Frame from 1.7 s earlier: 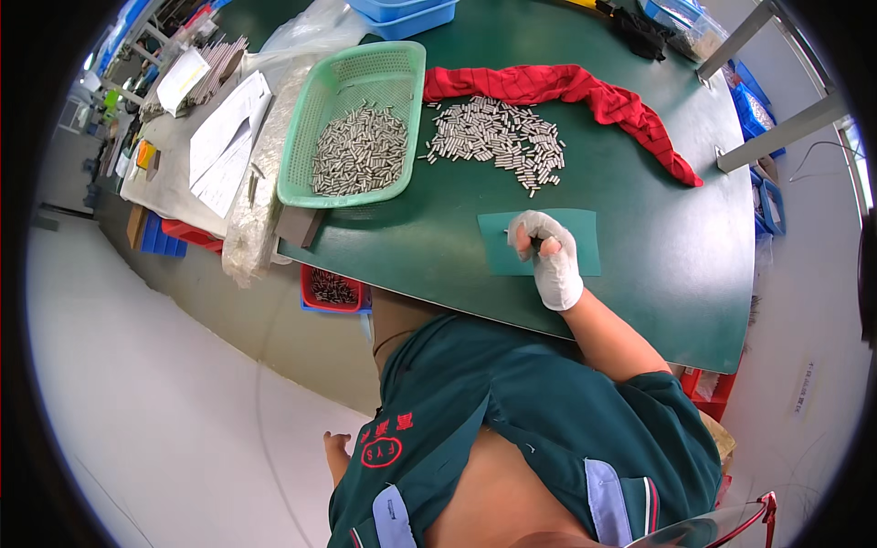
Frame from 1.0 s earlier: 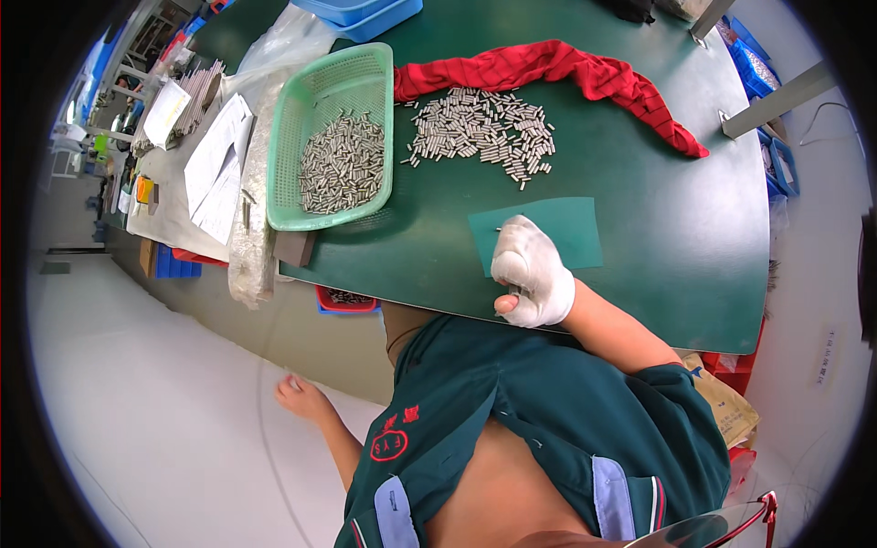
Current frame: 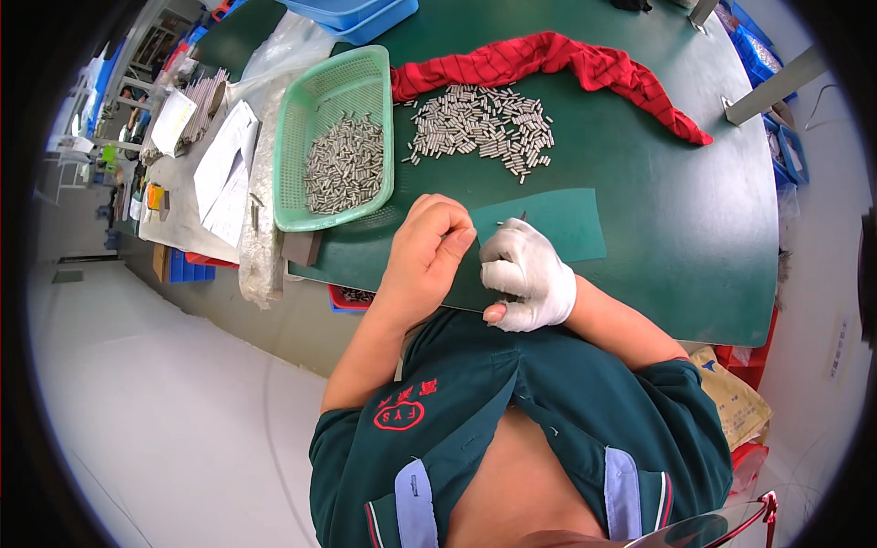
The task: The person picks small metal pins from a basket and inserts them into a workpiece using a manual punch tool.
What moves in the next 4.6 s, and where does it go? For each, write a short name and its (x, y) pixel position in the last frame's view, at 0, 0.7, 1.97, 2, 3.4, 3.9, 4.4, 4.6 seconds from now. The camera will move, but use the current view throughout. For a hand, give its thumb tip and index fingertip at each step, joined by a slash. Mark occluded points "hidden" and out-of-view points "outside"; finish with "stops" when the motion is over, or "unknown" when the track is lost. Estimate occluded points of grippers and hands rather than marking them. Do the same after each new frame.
thin dark metal hand tool: (522, 218) (558, 212) (540, 213) (540, 214) (534, 213) (530, 207) stops
left hand: (471, 234)/(462, 234) (402, 235)/(398, 242) (333, 386)/(318, 377) (331, 376)/(316, 368) (493, 227)/(494, 224) (492, 231)/(495, 227) stops
right hand: (482, 322)/(494, 282) (601, 194)/(550, 148) (614, 147)/(566, 160) (611, 148)/(565, 165) (587, 149)/(568, 189) (593, 151)/(561, 195) (586, 151)/(557, 196) (581, 154)/(554, 199)

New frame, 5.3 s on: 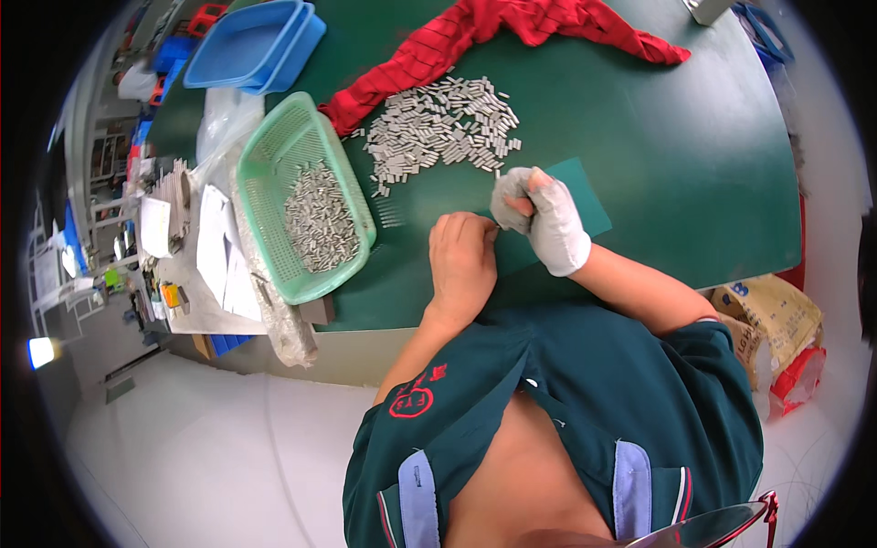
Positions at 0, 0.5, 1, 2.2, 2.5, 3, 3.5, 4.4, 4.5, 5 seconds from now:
thin dark metal hand tool: (500, 227) (512, 222) (521, 215) (521, 208) stops
small metal pin: hidden hidden (493, 168) (503, 215) (505, 216) (505, 216) (504, 218) hidden hidden hidden
left hand: (486, 232)/(486, 228) (387, 210)/(380, 201) (486, 176)/(487, 166) (494, 220)/(495, 214) (495, 221)/(495, 217) (495, 222)/(495, 217) (495, 221)/(496, 217) (331, 225)/(324, 217) (336, 219)/(329, 210) (501, 182)/(493, 175)
right hand: (539, 170)/(528, 213) (552, 144)/(544, 197) (558, 148)/(552, 196) (569, 135)/(556, 187) (564, 134)/(552, 187) (560, 136)/(549, 188) (554, 144)/(545, 191) (564, 135)/(551, 186) (561, 133)/(552, 183) (568, 130)/(558, 179)

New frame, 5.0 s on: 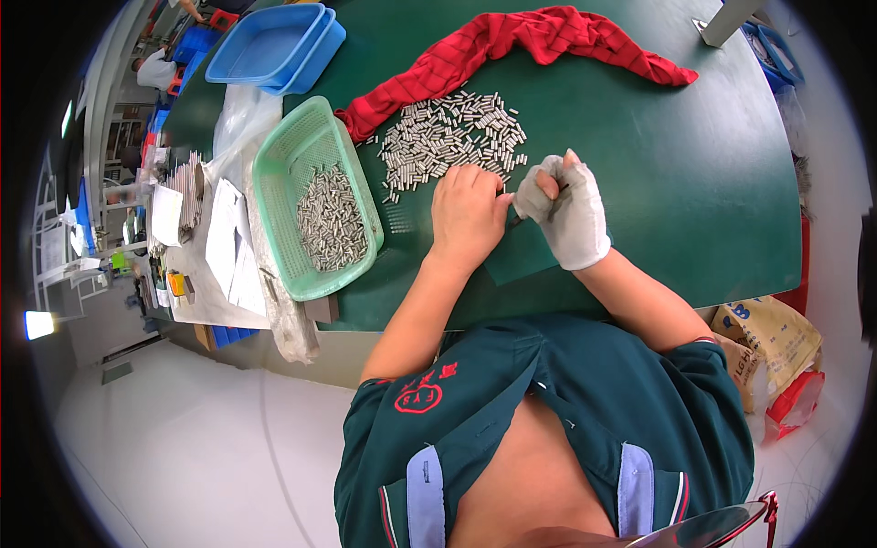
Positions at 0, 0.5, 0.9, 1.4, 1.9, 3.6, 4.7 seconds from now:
small metal pin: hidden (493, 202) (491, 220) (482, 232) (492, 237) (504, 235) hidden
left hand: (504, 196)/(496, 188) (488, 206)/(482, 204) (487, 222)/(481, 219) (482, 234)/(478, 227) (492, 239)/(486, 233) (494, 237)/(493, 236) (319, 237)/(311, 231)
right hand: (569, 147)/(558, 194) (568, 150)/(557, 197) (562, 168)/(548, 212) (576, 148)/(567, 197) (573, 146)/(564, 197) (558, 155)/(547, 204) (558, 151)/(545, 201)

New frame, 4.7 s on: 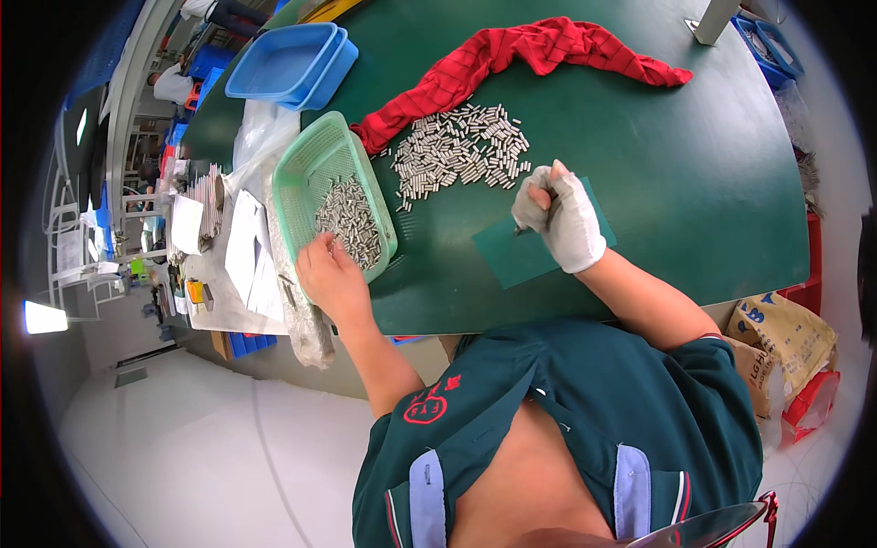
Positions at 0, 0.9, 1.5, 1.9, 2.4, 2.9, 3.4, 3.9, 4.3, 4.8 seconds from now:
small metal pin: hidden (504, 197) (498, 220) (517, 231) (517, 236) (517, 235) hidden hidden hidden hidden
left hand: (336, 244)/(328, 238) (501, 202)/(497, 198) (490, 219)/(492, 214) (510, 238)/(512, 230) (509, 241)/(511, 235) (509, 241)/(509, 236) (508, 242)/(510, 237) (505, 241)/(507, 236) (330, 237)/(325, 231) (505, 195)/(501, 188)

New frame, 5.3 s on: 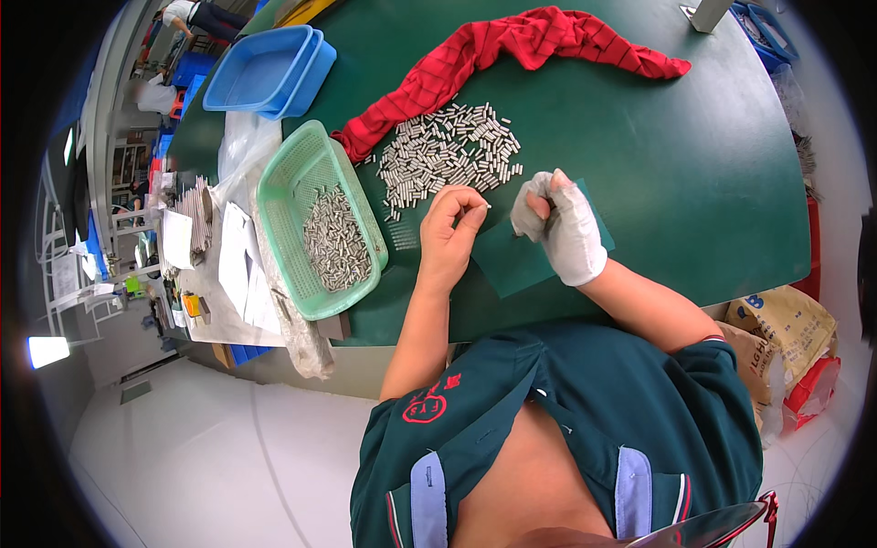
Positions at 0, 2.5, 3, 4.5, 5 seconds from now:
small metal pin: (488, 207) (507, 241) hidden hidden hidden
left hand: (482, 209)/(480, 205) (498, 245)/(498, 242) (498, 246)/(500, 241) (484, 197)/(479, 191) (472, 216)/(470, 212)
right hand: (554, 168)/(545, 212) (558, 161)/(546, 211) (549, 191)/(539, 233) (549, 186)/(537, 228) (547, 197)/(537, 233)

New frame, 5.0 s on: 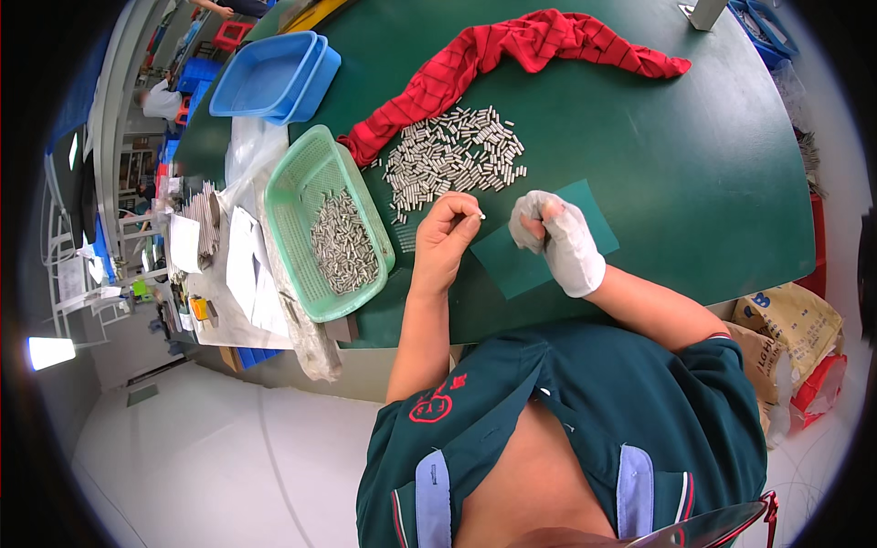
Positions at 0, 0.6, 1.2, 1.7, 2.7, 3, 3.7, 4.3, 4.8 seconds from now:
small metal pin: (481, 216) (499, 230) (513, 241) (512, 242) (512, 244) hidden hidden hidden hidden
left hand: (478, 218)/(476, 214) (493, 242)/(492, 237) (505, 247)/(503, 240) (503, 245)/(504, 241) (504, 247)/(504, 244) (504, 248)/(505, 244) (390, 241)/(385, 237) (501, 195)/(496, 191) (482, 215)/(481, 211)
right hand: (550, 197)/(542, 233) (561, 180)/(551, 221) (567, 157)/(556, 208) (562, 156)/(552, 206) (558, 161)/(550, 211) (549, 170)/(545, 220) (551, 175)/(545, 220) stops

